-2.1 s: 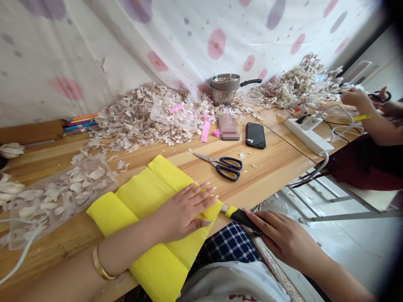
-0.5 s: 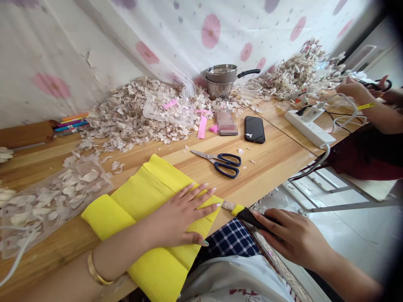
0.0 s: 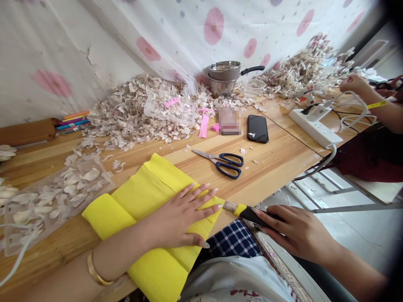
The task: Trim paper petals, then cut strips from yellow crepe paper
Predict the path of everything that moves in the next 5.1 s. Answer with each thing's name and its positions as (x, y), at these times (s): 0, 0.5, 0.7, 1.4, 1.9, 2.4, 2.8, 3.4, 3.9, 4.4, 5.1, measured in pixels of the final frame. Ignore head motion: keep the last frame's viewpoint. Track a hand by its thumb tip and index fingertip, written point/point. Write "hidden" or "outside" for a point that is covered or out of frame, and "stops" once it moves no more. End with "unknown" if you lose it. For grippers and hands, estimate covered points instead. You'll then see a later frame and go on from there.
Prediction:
yellow crepe paper roll: (153, 223) (153, 223) (153, 223) (153, 223) (153, 223) (153, 223) (153, 223) (153, 233) (150, 235) (144, 225) (144, 225)
black and yellow utility knife: (248, 214) (244, 210) (245, 210) (249, 203) (256, 197) (272, 190) (265, 197) (247, 222) (241, 208) stops
right hand: (268, 227)/(255, 212) (262, 223)/(250, 208) (264, 221)/(252, 206) (264, 217)/(255, 198) (263, 214)/(259, 196) (278, 207)/(264, 199) (271, 204)/(261, 205) (265, 231)/(253, 210) (249, 219)/(244, 201) (250, 221)/(242, 204) (251, 220)/(238, 203)

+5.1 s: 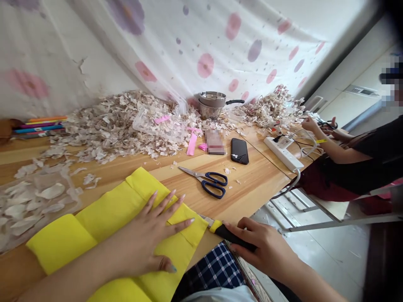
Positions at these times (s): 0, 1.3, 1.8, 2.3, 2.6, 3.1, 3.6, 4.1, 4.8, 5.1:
yellow crepe paper roll: (123, 243) (123, 243) (123, 243) (123, 243) (124, 263) (125, 262) (127, 259) (130, 256) stops
black and yellow utility knife: (224, 232) (219, 219) (230, 213) (240, 205) (234, 227) (208, 227) (212, 217) (210, 215) (202, 206) (195, 205)
yellow crepe paper strip: hidden hidden hidden hidden (187, 201) (186, 195) (181, 211) (178, 209) stops
left hand: (177, 267)/(194, 222) (177, 271)/(192, 221) (176, 255)/(189, 216) (165, 214)/(174, 204) (168, 202)/(173, 197) (169, 200)/(174, 196) (168, 203)/(170, 206) (177, 213)/(167, 184) (177, 213)/(158, 182) (177, 213)/(157, 181)
right hand: (234, 243)/(222, 225) (229, 226)/(219, 213) (240, 223)/(230, 207) (244, 215)/(238, 200) (244, 237)/(233, 219) (220, 238)/(210, 223) (214, 224)/(208, 209) (215, 223)/(207, 210) (209, 214)/(201, 201) (204, 212)/(196, 200)

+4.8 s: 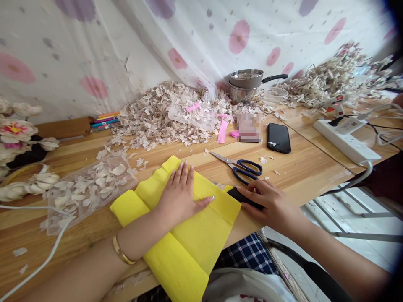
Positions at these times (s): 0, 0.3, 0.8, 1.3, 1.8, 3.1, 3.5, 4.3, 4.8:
yellow crepe paper roll: (176, 226) (176, 226) (176, 226) (176, 226) (182, 230) (183, 234) (181, 235) (185, 227) (185, 227)
black and yellow utility knife: (236, 194) (229, 192) (216, 184) (230, 175) (245, 175) (235, 212) (221, 187) (221, 187) (218, 181)
yellow crepe paper strip: (213, 194) (213, 194) (213, 194) (213, 194) (219, 214) (211, 151) (217, 183) (213, 207) (213, 207)
left hand: (210, 197)/(192, 167) (211, 197)/(191, 167) (210, 197)/(191, 167) (211, 197)/(192, 168) (208, 221)/(206, 179) (199, 172)/(199, 178) (197, 173)/(204, 164) (204, 182)/(193, 160) (206, 183)/(190, 159)
right hand: (244, 202)/(235, 189) (238, 199)/(230, 188) (223, 191)/(216, 180) (237, 186)/(233, 174) (253, 188)/(248, 173) (253, 221)/(239, 207) (230, 195)/(226, 184) (226, 194)/(223, 182) (224, 189)/(222, 177)

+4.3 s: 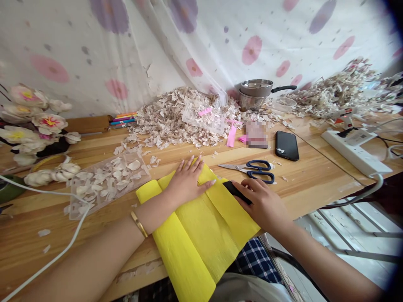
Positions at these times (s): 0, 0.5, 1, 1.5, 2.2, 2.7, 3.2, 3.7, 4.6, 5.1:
yellow crepe paper roll: (194, 225) (194, 225) (194, 225) (194, 225) (194, 225) (198, 225) (195, 219) (201, 206) (219, 199) (155, 120)
black and yellow utility knife: (230, 188) (227, 182) (223, 177) (221, 175) (230, 172) (233, 165) (248, 177) stops
left hand: (214, 182)/(203, 161) (215, 184)/(200, 160) (215, 184)/(199, 159) (215, 184)/(199, 159) (215, 184)/(200, 160) (151, 210)/(156, 199) (170, 268)/(194, 244) (208, 209)/(209, 185) (203, 213)/(213, 181) (109, 101)/(123, 104)
right hand: (235, 195)/(232, 184) (233, 190)/(230, 179) (227, 184)/(225, 173) (227, 182)/(225, 171) (237, 180)/(236, 170) (234, 192)/(224, 180) (230, 196)/(219, 183) (220, 280)/(200, 246) (237, 224)/(228, 201) (172, 139)/(168, 135)

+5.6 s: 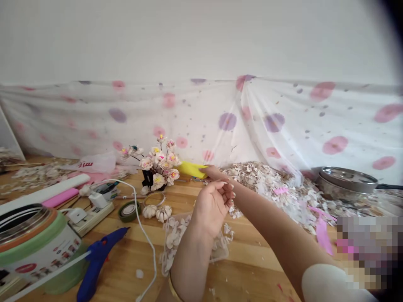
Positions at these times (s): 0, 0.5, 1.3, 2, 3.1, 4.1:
yellow crepe paper roll: (207, 180) (181, 169) stops
left hand: (222, 184)/(226, 181) (193, 178)/(202, 171) (310, 270)/(315, 271) outside unknown

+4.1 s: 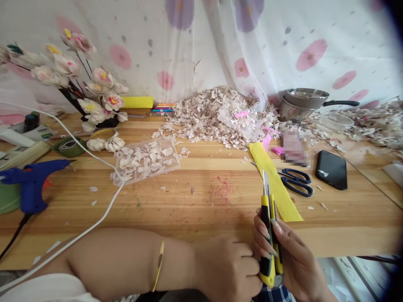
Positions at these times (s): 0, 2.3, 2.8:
black and yellow utility knife: (268, 231) (261, 230) (255, 232)
left hand: (259, 291)/(249, 284) (246, 280)/(241, 279) (242, 278)/(237, 284)
right hand: (270, 224)/(259, 216) (258, 241)/(240, 208) (254, 239)/(235, 209)

